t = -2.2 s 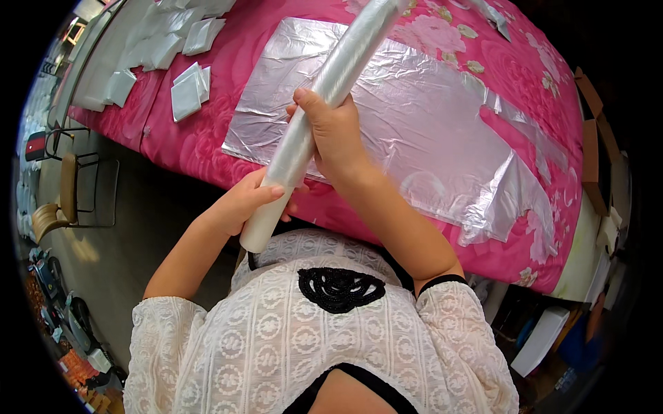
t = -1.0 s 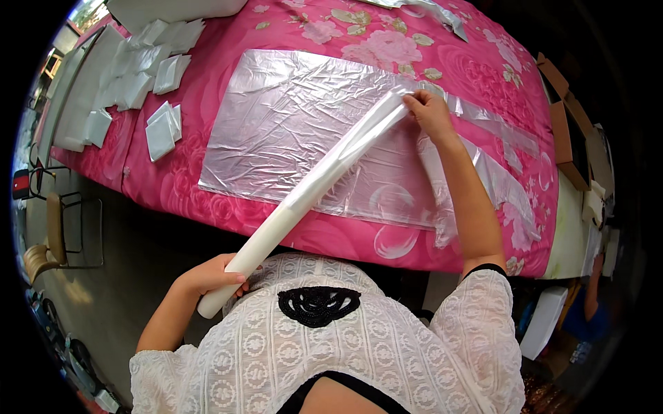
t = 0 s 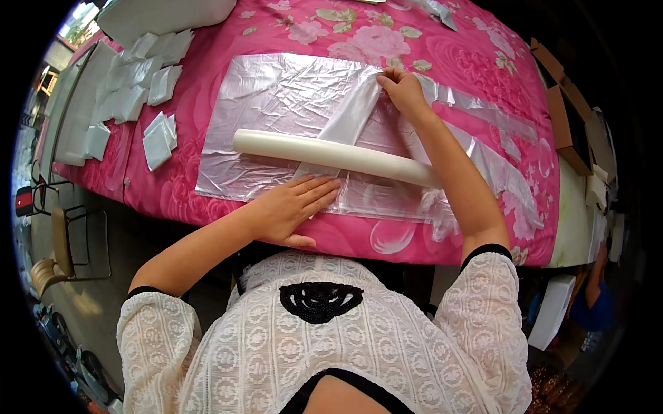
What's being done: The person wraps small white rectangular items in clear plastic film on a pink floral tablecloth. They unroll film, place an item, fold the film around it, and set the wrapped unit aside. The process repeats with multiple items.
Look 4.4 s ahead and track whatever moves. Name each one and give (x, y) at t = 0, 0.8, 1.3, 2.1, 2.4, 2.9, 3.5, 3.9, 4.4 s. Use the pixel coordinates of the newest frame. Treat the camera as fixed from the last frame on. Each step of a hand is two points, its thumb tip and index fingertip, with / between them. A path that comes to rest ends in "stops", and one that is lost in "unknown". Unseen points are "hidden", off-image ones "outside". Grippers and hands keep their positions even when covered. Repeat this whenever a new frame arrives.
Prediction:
white plastic tube: (340, 156) (448, 128) (346, 105) (354, 93) stops
clear plastic bag: (344, 124) (332, 146) (332, 165) (330, 170) (337, 141) (333, 133) (334, 161) (327, 159) (328, 154)
left hand: (319, 242)/(334, 191) (321, 254)/(337, 200) (328, 246)/(349, 222) (307, 219)/(329, 191) (313, 167)/(310, 141) (327, 188)/(329, 153) (316, 202)/(325, 186) (318, 186)/(310, 160) (344, 190)/(332, 138)
right hand: (375, 79)/(375, 78) (448, 147)/(457, 124) (358, 119)/(349, 92) (351, 196)/(338, 180) (348, 161)/(348, 163) (347, 156)/(347, 133) (358, 184)/(341, 173) (342, 167)/(344, 173) (338, 158)/(346, 171)

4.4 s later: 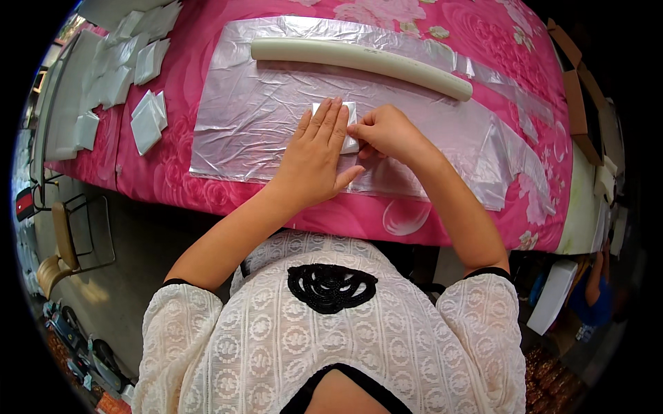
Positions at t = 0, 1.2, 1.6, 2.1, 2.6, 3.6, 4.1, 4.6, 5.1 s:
white plastic tube: (366, 58) (366, 58) (366, 58) (358, 59) (360, 123) (428, 150) stops
clear plastic bag: (338, 126) (241, 215) (212, 176) (146, 115) (147, 128) stops
clear plastic bag: (373, 98) (373, 98) (373, 98) (373, 98) (373, 98) (381, 127) (369, 129) (372, 132) (376, 130)
left hand: (355, 164)/(342, 107) (224, 211)/(224, 212) (193, 176)/(191, 165) (155, 103)/(143, 82) (366, 166)/(366, 106) (436, 171)/(436, 155) (360, 169)/(353, 170) (397, 187)/(385, 185) (373, 156)/(367, 152)
right hand: (347, 129)/(356, 143) (236, 205)/(231, 191) (233, 178)/(232, 152) (368, 90)/(372, 60) (399, 172)/(411, 135) (470, 198)/(473, 148) (382, 216)/(382, 177) (393, 198)/(398, 182) (532, 188)/(531, 184)

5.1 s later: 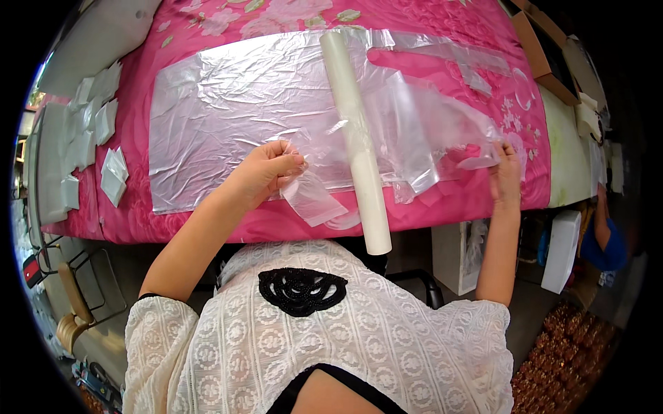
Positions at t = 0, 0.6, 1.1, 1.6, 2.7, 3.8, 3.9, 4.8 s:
clear plastic bag: (331, 129) (321, 121) (318, 124) (323, 124) (331, 113) (332, 109) (332, 109) (299, 83)
left hand: (300, 159)/(296, 156) (231, 152)/(236, 140) (235, 130)/(238, 104) (329, 157)/(326, 114) (341, 162)/(339, 119) unknown
right hand: (497, 146)/(496, 142) (351, 238)/(377, 226) (393, 195)/(417, 181) (426, 171)/(438, 157) (357, 231)/(386, 184) (538, 54)/(526, 42) (523, 29)/(510, 19) (67, 212)/(61, 214)

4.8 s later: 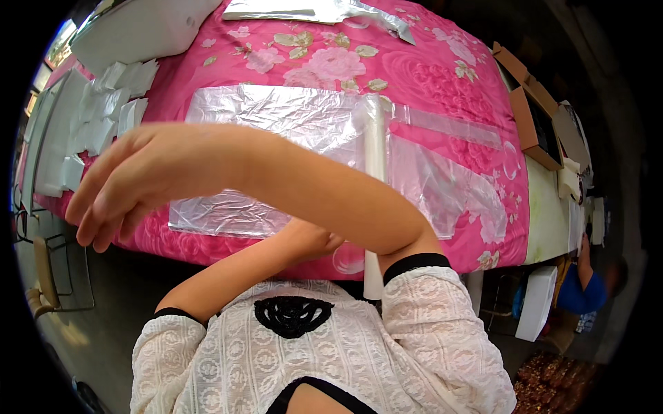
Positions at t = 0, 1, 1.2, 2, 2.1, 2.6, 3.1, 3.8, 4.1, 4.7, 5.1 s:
white plastic tube: (376, 174) (376, 174) (376, 174) (217, 206) (199, 197) (170, 194) (195, 183) (241, 231) (241, 236) (240, 278) (282, 199)
clear plastic bag: (331, 140) (334, 164) (332, 164) (226, 170) (208, 160) (173, 153) (201, 144) (254, 198) (253, 202) (347, 140) (291, 173)
left hand: (343, 227)/(352, 196) (230, 197)/(210, 160) (227, 195)/(207, 158) (175, 244)/(157, 205) (176, 255)/(157, 222) (192, 271)/(195, 243) (204, 270)/(229, 245) (237, 275)/(243, 275) (237, 281)/(241, 277) (213, 321)/(221, 303) (261, 216)/(269, 189)
right hand: (111, 203)/(89, 199) (489, 118)/(512, 111) (517, 147)/(540, 143) (188, 234)/(172, 217) (197, 199)/(187, 181) (164, 165)/(180, 125) (186, 159)/(196, 141) (303, 105)/(305, 104) (277, 138)/(283, 142) (392, 93)/(391, 96) (313, 105)/(314, 108)

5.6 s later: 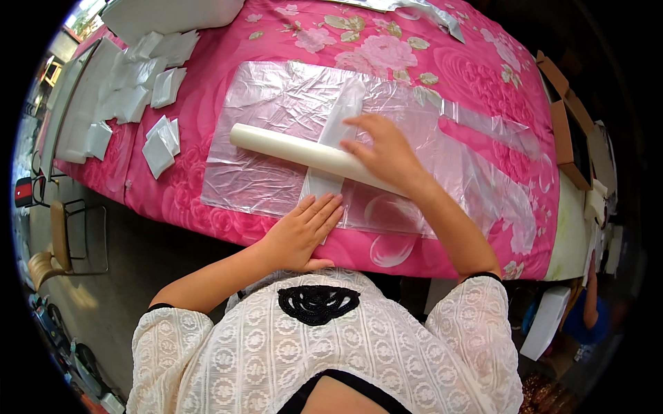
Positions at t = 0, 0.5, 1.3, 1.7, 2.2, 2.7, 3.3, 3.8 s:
white plastic tube: (329, 159) (420, 136) (346, 100) (342, 124) (338, 118) (338, 128) stops
clear plastic bag: (333, 145) (336, 152) (329, 163) (329, 168) (330, 174) (330, 173) (331, 163) (334, 143)
left hand: (334, 262)/(337, 208) (328, 259)/(340, 206) (340, 265)/(347, 220) unknown
right hand: (350, 136)/(351, 116) (420, 153)/(425, 126) (334, 129)/(328, 98) (367, 141)/(355, 114) (363, 141)/(348, 116) (342, 216)/(328, 198) (347, 176)/(346, 174) (346, 169)/(353, 153)

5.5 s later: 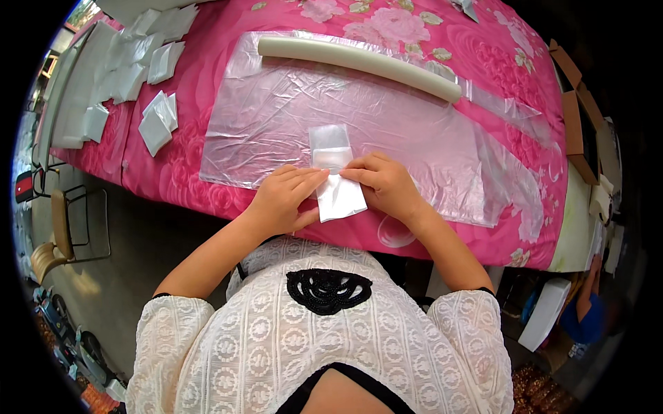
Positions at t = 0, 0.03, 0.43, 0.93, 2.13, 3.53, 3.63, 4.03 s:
clear plastic bag: (336, 174) (336, 171) (336, 170) (330, 148) hidden (187, 85) (187, 86) (199, 53)
small stack of folded plastic bags: (159, 123) (159, 123) (159, 123) (159, 123) (159, 123) (179, 116) (180, 113) (182, 111)
left hand: (319, 208)/(328, 173) (320, 205)/(329, 171) (318, 197)/(330, 173) (313, 159)/(292, 117) (260, 227)/(267, 227) (180, 118)/(156, 111) (183, 117)/(156, 108) (185, 113)/(179, 111)
right hand: (356, 184)/(346, 174) (355, 183)/(346, 172) (358, 188)/(350, 180) (339, 145)/(352, 159) (235, 222)/(221, 197) (194, 93)/(189, 66) (191, 104)/(187, 77) (195, 85)/(190, 43)

